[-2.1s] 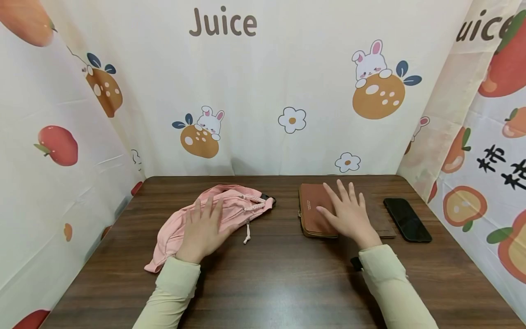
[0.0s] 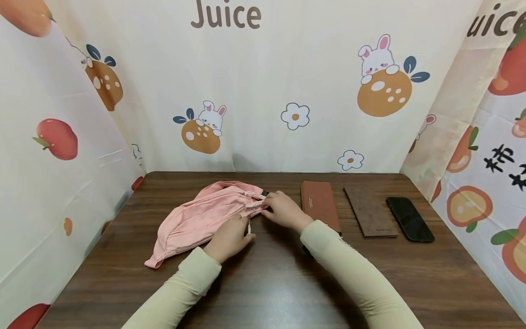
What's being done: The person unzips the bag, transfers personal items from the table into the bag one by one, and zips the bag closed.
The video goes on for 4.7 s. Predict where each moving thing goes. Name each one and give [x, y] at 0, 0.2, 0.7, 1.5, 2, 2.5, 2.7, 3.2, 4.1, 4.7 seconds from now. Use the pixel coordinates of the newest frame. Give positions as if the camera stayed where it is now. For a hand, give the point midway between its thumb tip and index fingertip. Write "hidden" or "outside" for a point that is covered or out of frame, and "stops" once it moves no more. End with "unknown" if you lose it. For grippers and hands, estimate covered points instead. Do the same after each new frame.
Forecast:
pink fabric waist bag: [210, 216] [211, 215] [210, 215] [211, 216] [216, 216] [221, 215] [223, 214] [229, 214] [232, 215] [233, 216]
left hand: [251, 234] [250, 237] [249, 239] [249, 234] [249, 233] [249, 232] [248, 232] [250, 233] [243, 238] [232, 242]
right hand: [261, 211] [260, 213] [261, 214] [259, 213] [266, 214] [271, 215] [273, 214] [280, 215] [284, 215] [285, 216]

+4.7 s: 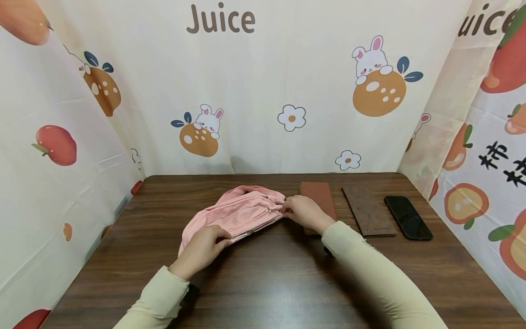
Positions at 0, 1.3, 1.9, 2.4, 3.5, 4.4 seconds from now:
left hand: [230, 244] [205, 254] [192, 262] [182, 268] [182, 268] [226, 236]

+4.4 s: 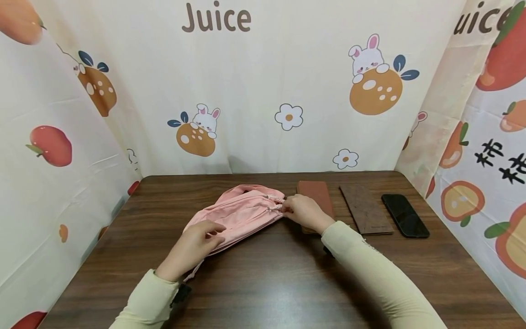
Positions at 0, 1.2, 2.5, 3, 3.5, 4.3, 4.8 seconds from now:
right hand: [283, 216] [283, 216] [290, 206] [311, 190] [324, 195] [327, 203] [323, 202]

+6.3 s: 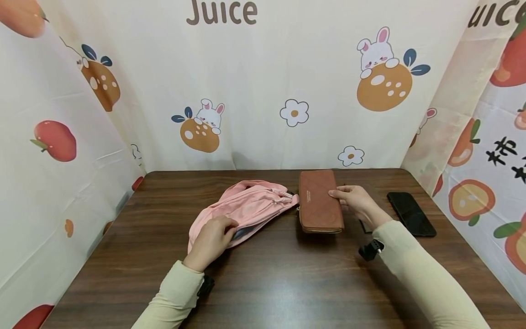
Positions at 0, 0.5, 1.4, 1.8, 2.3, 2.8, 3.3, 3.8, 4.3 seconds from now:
reddish-brown zippered wallet: [320, 200] [310, 213] [289, 247] [282, 256] [273, 256] [264, 253] [261, 244] [264, 240] [264, 245]
right hand: [332, 190] [322, 201] [296, 232] [289, 238] [279, 239] [269, 238] [269, 229] [272, 228] [273, 236]

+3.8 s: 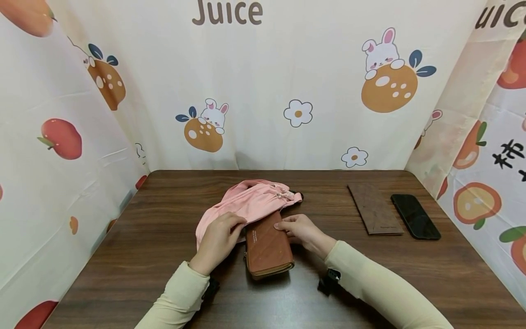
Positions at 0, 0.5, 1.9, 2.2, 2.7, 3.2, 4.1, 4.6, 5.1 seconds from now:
reddish-brown zippered wallet: [267, 240] [267, 245] [260, 236] [261, 233] [260, 231] [260, 233] [261, 230] stops

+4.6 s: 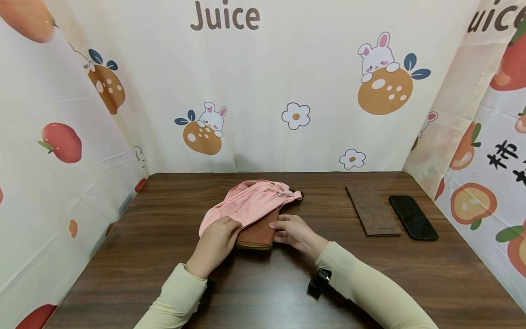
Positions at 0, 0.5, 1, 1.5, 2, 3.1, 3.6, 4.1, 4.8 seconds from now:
pink fabric waist bag: [245, 207] [247, 207] [247, 206] [250, 206] [251, 205] stops
reddish-brown zippered wallet: [259, 229] [258, 230] [258, 229] [258, 229] [254, 233] [248, 234] [247, 234] hidden hidden
left hand: [240, 231] [244, 231] [242, 228] [245, 228] [249, 228] [246, 227] [248, 229] [253, 228] [252, 228]
right hand: [274, 223] [270, 221] [269, 221] [268, 220] [261, 221] [254, 225] [254, 224] [249, 225] [253, 232]

